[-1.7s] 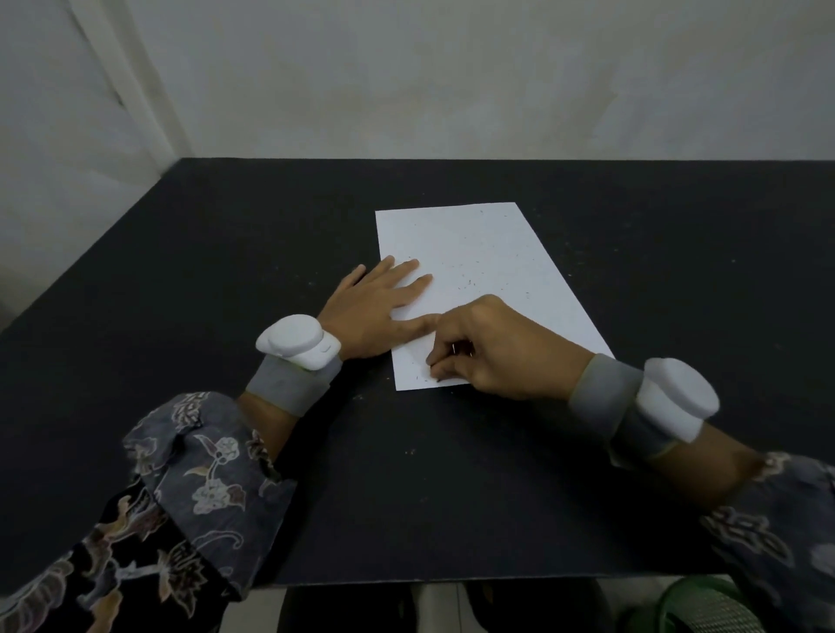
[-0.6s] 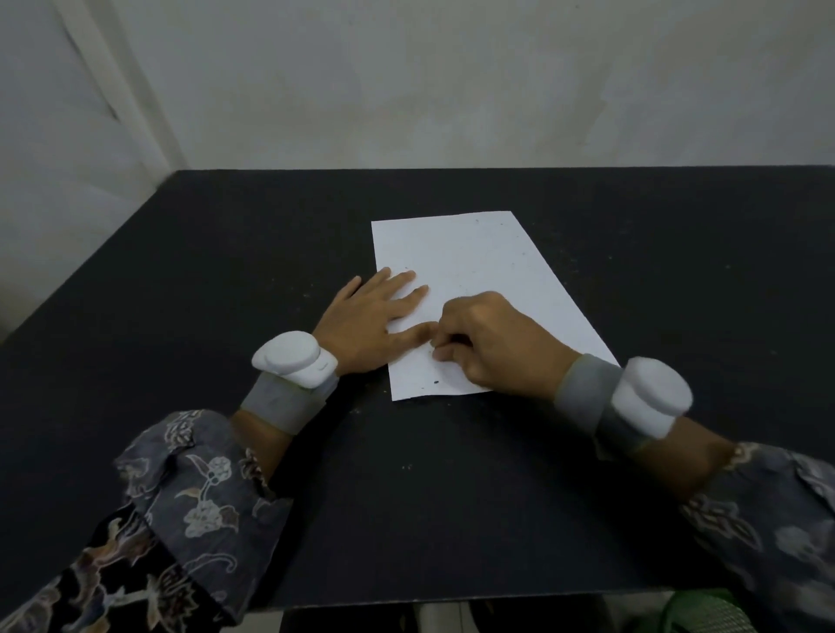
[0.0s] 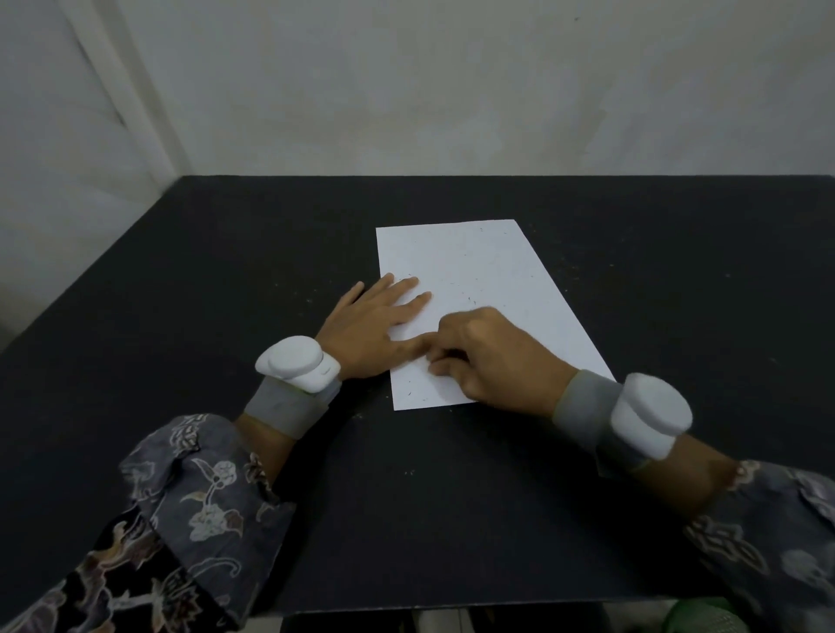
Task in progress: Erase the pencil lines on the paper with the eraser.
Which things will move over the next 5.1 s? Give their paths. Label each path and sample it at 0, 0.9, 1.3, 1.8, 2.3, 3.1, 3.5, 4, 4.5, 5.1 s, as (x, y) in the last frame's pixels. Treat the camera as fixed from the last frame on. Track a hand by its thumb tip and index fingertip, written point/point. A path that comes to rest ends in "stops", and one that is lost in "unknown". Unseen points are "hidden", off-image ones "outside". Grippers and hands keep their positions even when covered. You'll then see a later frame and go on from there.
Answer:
small black eraser: (432, 363) (456, 352) (454, 358) (445, 388) (467, 367) (462, 380) (457, 376) (451, 403) (450, 388) (453, 378)
white sheet of paper: (474, 305) (474, 305) (474, 305) (474, 305) (471, 293) (484, 316) stops
left hand: (434, 334)/(430, 286) (449, 341)/(432, 288) (457, 411)/(461, 319) (453, 422)/(459, 321) (454, 421)/(461, 319) (452, 400)/(462, 327) (458, 395)/(461, 325) (456, 420)/(460, 323) stops
right hand: (434, 363)/(432, 365) (453, 346)/(453, 349) (449, 355)/(450, 351) (448, 385)/(446, 387) (466, 370)/(462, 373) (462, 372)/(461, 379) (455, 370)/(454, 380) (450, 401)/(448, 402) (450, 386)/(448, 391) (450, 376)/(450, 378)

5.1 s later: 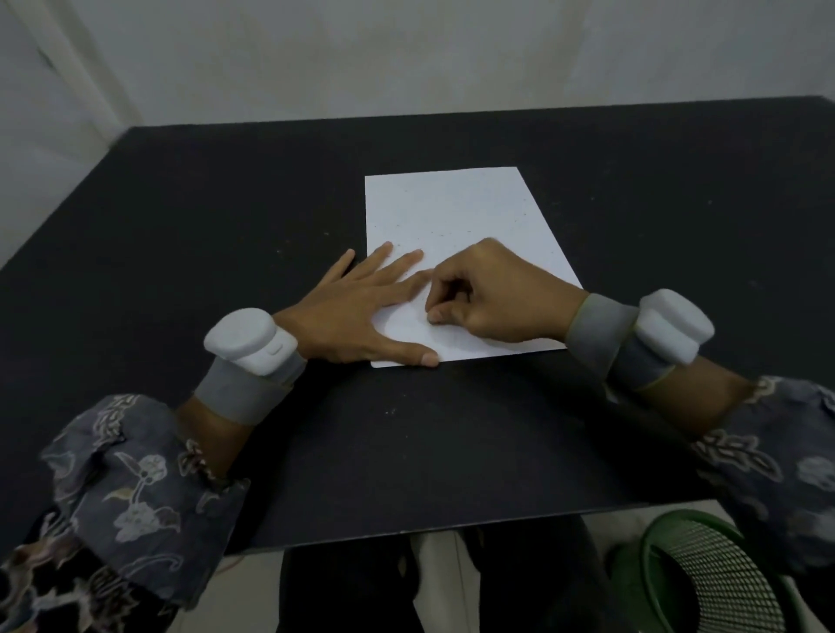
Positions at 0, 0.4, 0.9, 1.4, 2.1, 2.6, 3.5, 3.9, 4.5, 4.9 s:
small black eraser: (431, 318) (424, 342) (450, 306) (455, 289) (465, 275) (458, 295) (450, 325) stops
left hand: (434, 359)/(436, 267) (435, 363)/(439, 272) (434, 362)/(438, 267) (447, 327)/(446, 272) (465, 345)/(463, 248) (461, 367)/(455, 257) stops
right hand: (428, 317)/(428, 319) (423, 340)/(423, 344) (448, 307)/(444, 306) (457, 285)/(457, 290) (468, 269)/(450, 269) (459, 298)/(451, 291) (448, 326)/(443, 327) stops

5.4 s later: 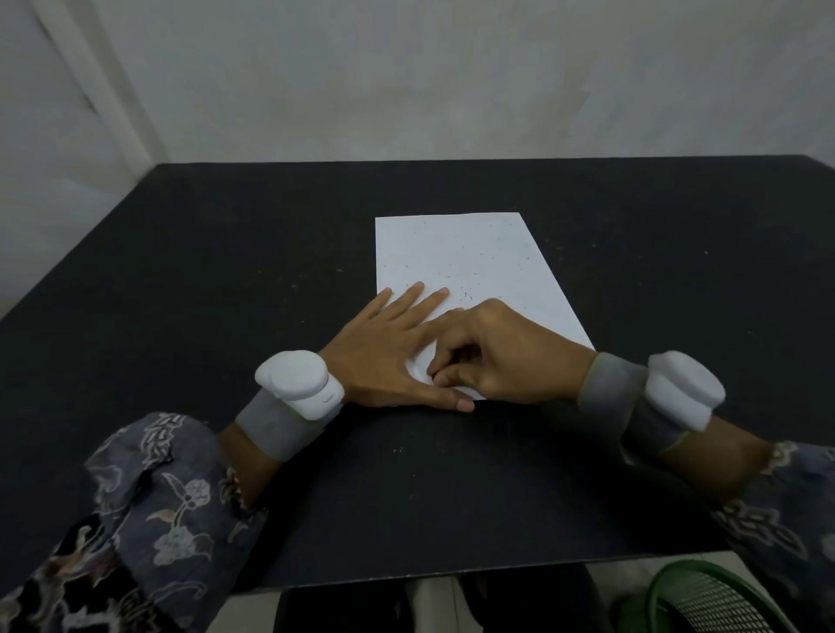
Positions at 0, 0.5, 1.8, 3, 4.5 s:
small black eraser: (434, 378) (442, 313) (408, 337) (397, 354) (434, 335)
left hand: (466, 402)/(468, 299) (457, 393)/(454, 293) (406, 279)/(422, 271) (406, 272)/(427, 266) (430, 288)/(440, 261)
right hand: (438, 374)/(433, 373) (442, 312)/(439, 313) (406, 338)/(402, 338) (398, 352)/(391, 353) (435, 334)/(435, 336)

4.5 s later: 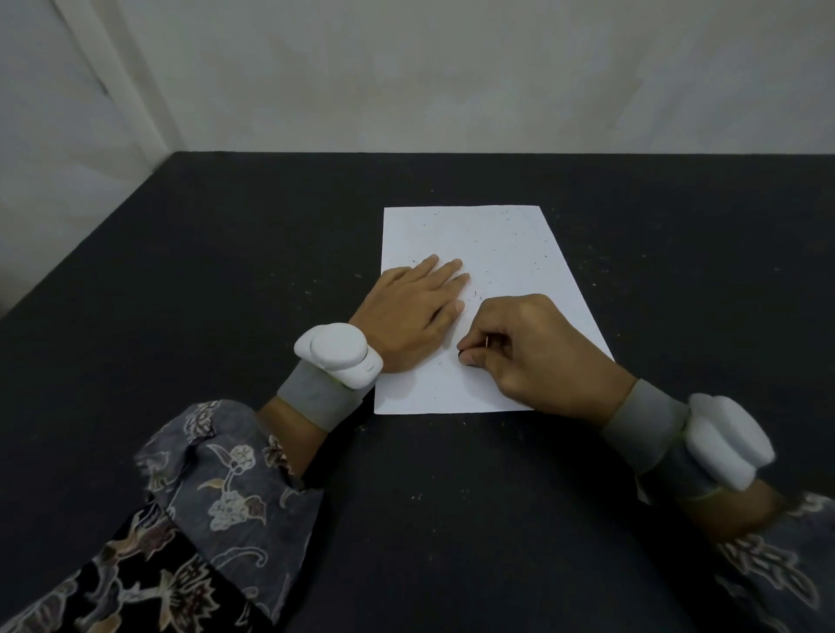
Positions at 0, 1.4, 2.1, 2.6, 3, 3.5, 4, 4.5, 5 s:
small black eraser: (462, 356) (474, 397) (490, 333) (492, 370) (488, 378) (490, 369) (488, 396) (498, 354) (497, 377)
left hand: (459, 302)/(469, 269) (482, 326)/(476, 267) (482, 375)/(487, 293) (478, 412)/(495, 296) stops
right hand: (463, 356)/(463, 358) (475, 387)/(476, 395) (495, 329)/(491, 333) (492, 366)/(489, 369) (486, 374)/(484, 378) (491, 363)/(490, 369) (492, 388)/(487, 392) (501, 352)/(497, 353) (495, 368)/(489, 369)

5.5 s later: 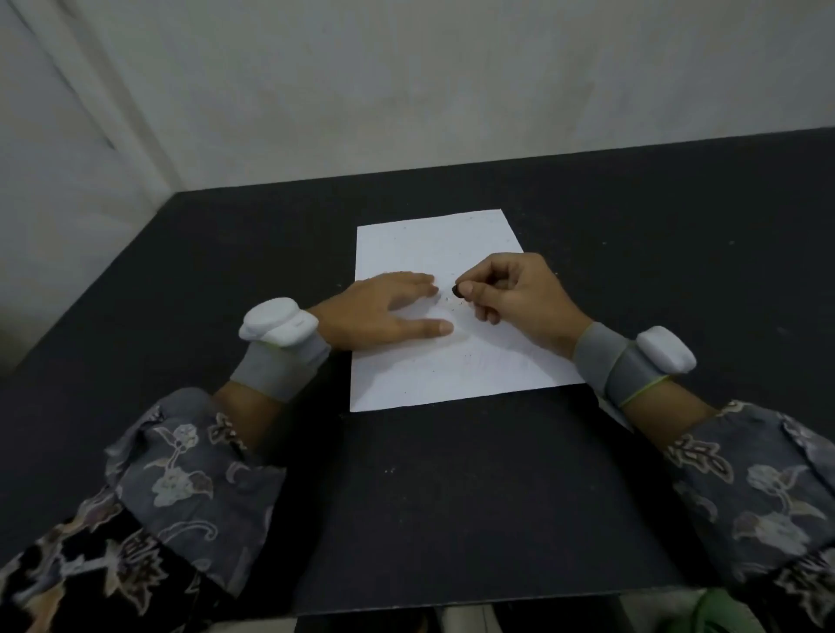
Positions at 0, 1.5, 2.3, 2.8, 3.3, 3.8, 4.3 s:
small black eraser: (458, 290) (436, 297) (434, 309) (429, 322) (430, 331) (445, 301) (434, 323)
white sheet of paper: (446, 301) (425, 269) stops
left hand: (458, 329)/(443, 283) (419, 281)/(416, 262) (428, 293)/(425, 257) (428, 294)/(427, 257) (428, 295)/(427, 258) stops
right hand: (462, 293)/(461, 294) (436, 296)/(428, 289) (435, 304)/(431, 308) (430, 315)/(426, 318) (432, 324)/(428, 327) (445, 296)/(441, 298) (437, 315)/(433, 318)

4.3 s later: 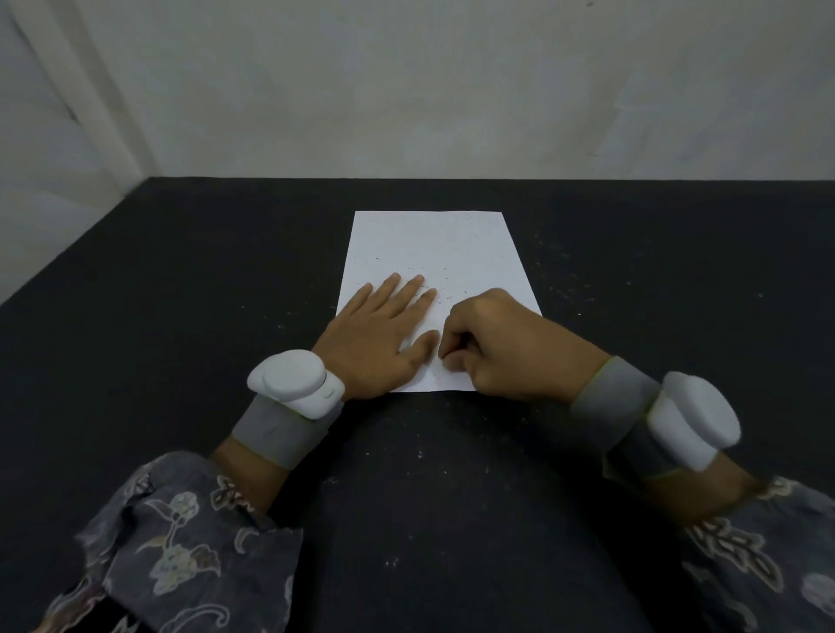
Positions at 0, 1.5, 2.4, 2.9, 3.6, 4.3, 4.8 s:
small black eraser: (444, 362) (449, 360) (457, 353) (455, 364) (459, 361) (464, 318) (476, 336)
left hand: (434, 334)/(437, 281) (435, 330)/(435, 279) (436, 330)/(434, 280) (436, 331)/(434, 282) (437, 331)/(434, 281) (427, 317)/(433, 280) (457, 350)/(442, 284)
right hand: (448, 352)/(443, 355) (452, 354)/(445, 354) (459, 347)/(451, 346) (463, 355)/(458, 361) (462, 356)/(454, 357) (468, 316)/(453, 324) (477, 331)/(465, 330)

